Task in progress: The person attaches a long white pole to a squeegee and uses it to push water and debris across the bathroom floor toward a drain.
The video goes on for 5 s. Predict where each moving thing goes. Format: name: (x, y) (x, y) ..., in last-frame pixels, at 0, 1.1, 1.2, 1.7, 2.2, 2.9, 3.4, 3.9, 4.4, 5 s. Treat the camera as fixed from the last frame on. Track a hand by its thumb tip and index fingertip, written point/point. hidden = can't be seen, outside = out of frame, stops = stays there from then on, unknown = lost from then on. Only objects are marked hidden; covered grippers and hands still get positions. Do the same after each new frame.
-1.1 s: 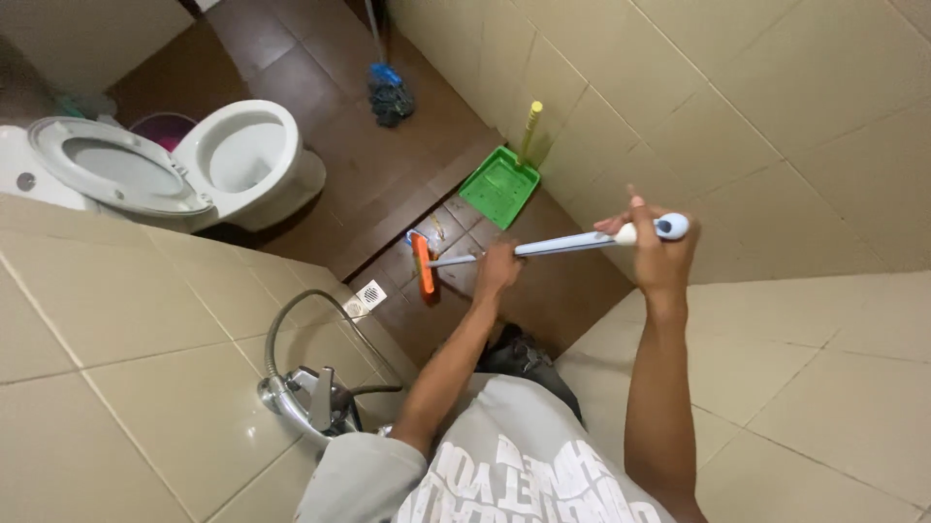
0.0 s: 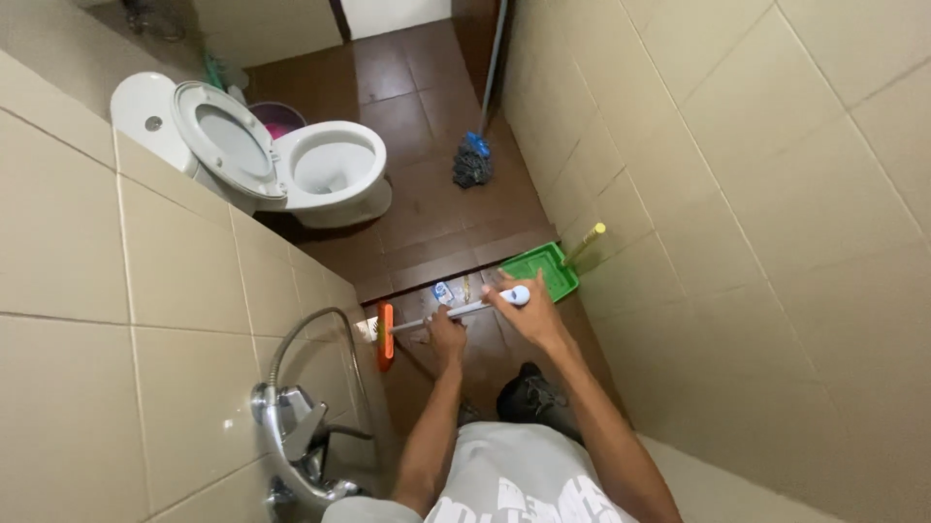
orange squeegee broom with long white pole: (454, 312) (528, 299) (531, 300) (554, 303) (529, 310) (488, 326) (502, 323) (535, 308) (538, 313) (565, 300)
left hand: (457, 317)/(449, 308) (518, 307)/(509, 299) (522, 307)/(513, 299) (534, 313)/(531, 302) (511, 319)/(509, 311) (477, 331)/(476, 320) (493, 324)/(492, 319) (520, 312)/(514, 303) (515, 313)/(513, 309) (542, 305)/(535, 299)
right hand: (485, 293)/(488, 302) (579, 281)/(575, 282) (582, 283)/(579, 284) (608, 273)/(600, 282) (597, 285)/(584, 296) (542, 323)/(530, 327) (561, 318)/(550, 327) (601, 291)/(591, 297) (608, 301)/(602, 308) (641, 277)/(632, 287)

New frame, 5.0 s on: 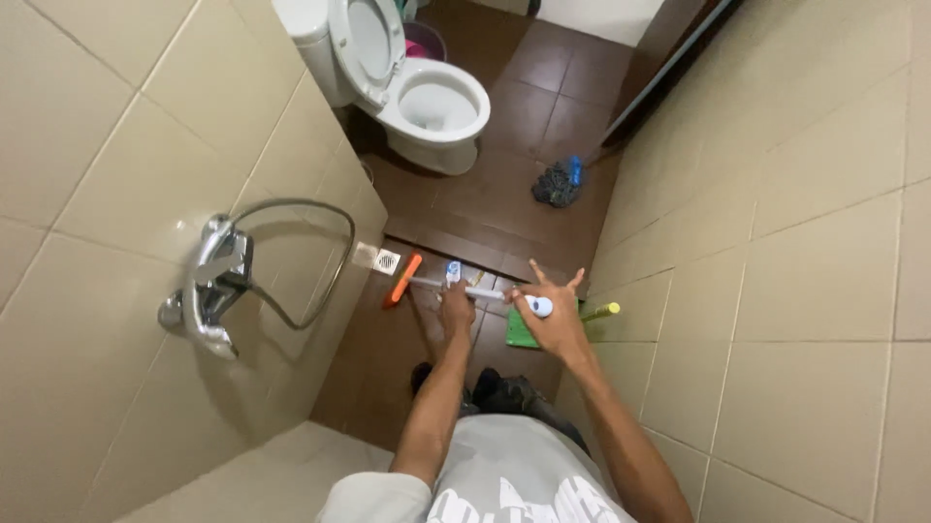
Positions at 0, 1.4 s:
orange squeegee broom with long white pole: (471, 292) (424, 297)
left hand: (469, 295)/(468, 287) (429, 298)/(433, 289)
right hand: (515, 296)/(507, 303) (447, 307)/(440, 314)

